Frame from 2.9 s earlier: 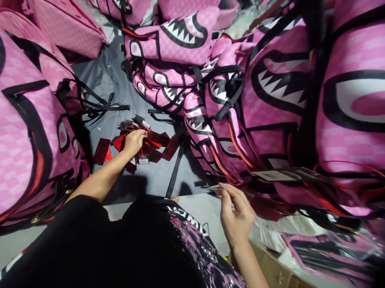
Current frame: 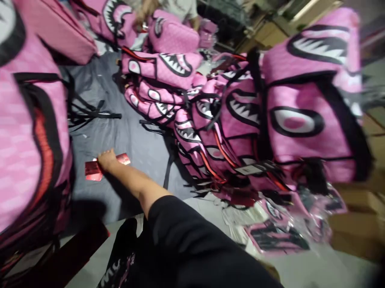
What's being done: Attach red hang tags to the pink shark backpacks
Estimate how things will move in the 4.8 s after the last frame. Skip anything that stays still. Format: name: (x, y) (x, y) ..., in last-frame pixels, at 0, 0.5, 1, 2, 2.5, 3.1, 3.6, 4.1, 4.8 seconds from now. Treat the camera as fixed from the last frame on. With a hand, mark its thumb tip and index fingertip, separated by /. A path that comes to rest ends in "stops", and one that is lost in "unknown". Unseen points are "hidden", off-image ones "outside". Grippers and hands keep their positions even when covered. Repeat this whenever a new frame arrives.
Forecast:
bunch of red hang tags: hidden hidden hidden (132, 187) (132, 156) (135, 150) stops
shiny dark red hang tag: (108, 163) (112, 165) (134, 153) (157, 156) (159, 154) (191, 190) (319, 180) (333, 158) (336, 160)
red printed hang tag: hidden hidden hidden (150, 143) (162, 145) stops
right hand: (102, 161)/(103, 159) (106, 167)/(107, 163) (143, 155)/(145, 150) (146, 158)/(144, 148) (168, 157)/(170, 157) (201, 175)/(200, 173) (355, 171)/(319, 178) (348, 154)/(331, 154) (351, 156)/(332, 156)

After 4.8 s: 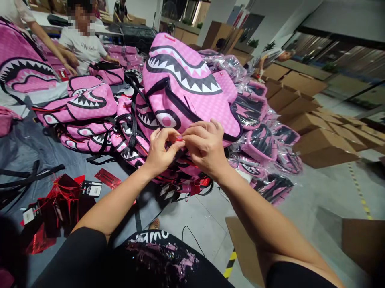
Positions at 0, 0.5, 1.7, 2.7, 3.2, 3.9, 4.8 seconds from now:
shiny dark red hang tag: (180, 146) (181, 148) (184, 148) (184, 152) (184, 153) (187, 157) hidden
left hand: (183, 139)/(178, 143) (182, 139)/(179, 145) (187, 142)/(182, 142) (185, 142)/(181, 145) (179, 138)/(179, 146) (179, 152)/(179, 148) (74, 201)/(72, 203)
right hand: (185, 140)/(180, 143) (187, 139)/(182, 142) (188, 142)/(183, 144) (189, 143)/(184, 146) (191, 142)/(187, 144) (203, 147)/(198, 147) (124, 200)/(131, 190)

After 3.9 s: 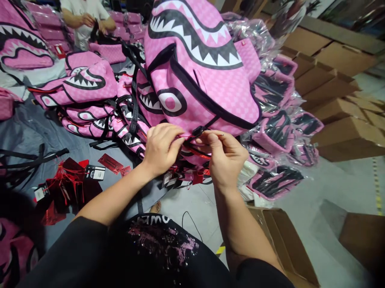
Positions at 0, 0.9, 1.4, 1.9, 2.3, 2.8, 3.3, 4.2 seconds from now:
shiny dark red hang tag: (125, 171) (127, 180) (128, 180) (125, 186) (131, 192) (135, 194) (149, 199) (176, 169)
red hang tag with string: hidden (72, 196) (80, 201) (104, 202) (118, 209) (128, 212) (146, 201) (175, 168)
left hand: (181, 141)/(182, 137) (74, 188)/(73, 189) (83, 188)/(85, 184) (105, 188)/(106, 185) (122, 191)/(124, 185) (125, 188)/(125, 177) (145, 188)/(148, 188) (191, 137)/(196, 139)
right hand: (210, 135)/(204, 136) (127, 186)/(133, 177) (128, 182)/(130, 180) (124, 184)/(125, 179) (132, 189)/(133, 177) (139, 198)/(130, 188) (149, 185)/(144, 187) (210, 133)/(210, 133)

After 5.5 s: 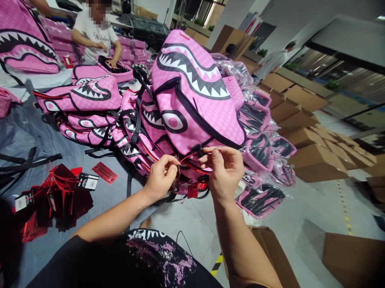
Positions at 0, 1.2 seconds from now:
shiny dark red hang tag: (174, 182) (188, 158)
red hang tag with string: (174, 182) (185, 165)
left hand: (178, 166)/(178, 162) (189, 154)/(191, 156)
right hand: (216, 149)/(218, 150) (200, 154)/(193, 157)

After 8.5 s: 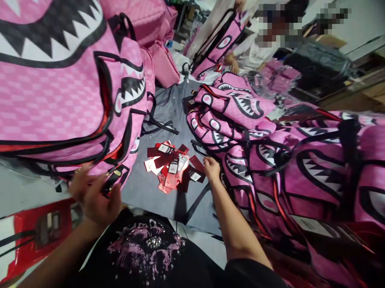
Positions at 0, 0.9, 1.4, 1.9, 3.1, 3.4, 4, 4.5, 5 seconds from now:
bunch of red hang tags: (171, 166) (171, 170) (168, 173) (172, 172) (156, 182) stops
left hand: (117, 182)/(106, 170) (174, 156)/(172, 158) (174, 153)/(172, 156) (166, 156)/(167, 156) (52, 198)/(60, 196) (63, 201)/(71, 200) (66, 201)/(74, 199) (70, 190)/(78, 186) (73, 190)/(81, 186)
right hand: (205, 156)/(202, 157) (180, 155)/(178, 152) (175, 151)/(177, 153) (181, 148)/(180, 147) (76, 205)/(77, 192) (85, 210)/(88, 196) (82, 212)/(90, 202) (87, 205)/(93, 197) (81, 205)/(86, 192)

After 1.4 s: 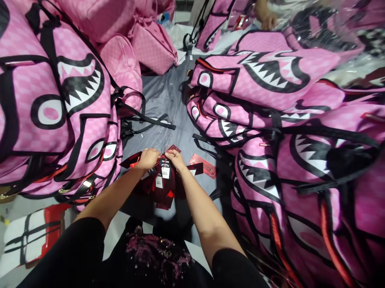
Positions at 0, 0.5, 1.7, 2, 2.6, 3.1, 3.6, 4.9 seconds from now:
bunch of red hang tags: (158, 178) (158, 178) (144, 188) stops
left hand: (161, 156)/(160, 158) (140, 162)/(145, 161) (55, 201)/(61, 199) (67, 203)/(73, 202) (66, 204)/(73, 202) (69, 195)/(74, 191) (70, 194)/(77, 191) (70, 191)/(76, 192)
right hand: (163, 153)/(168, 154) (165, 150)/(167, 148) (70, 209)/(74, 196) (77, 214)/(82, 200) (73, 216)/(81, 206) (79, 209)/(85, 202) (74, 209)/(80, 197) (78, 194)/(80, 193)

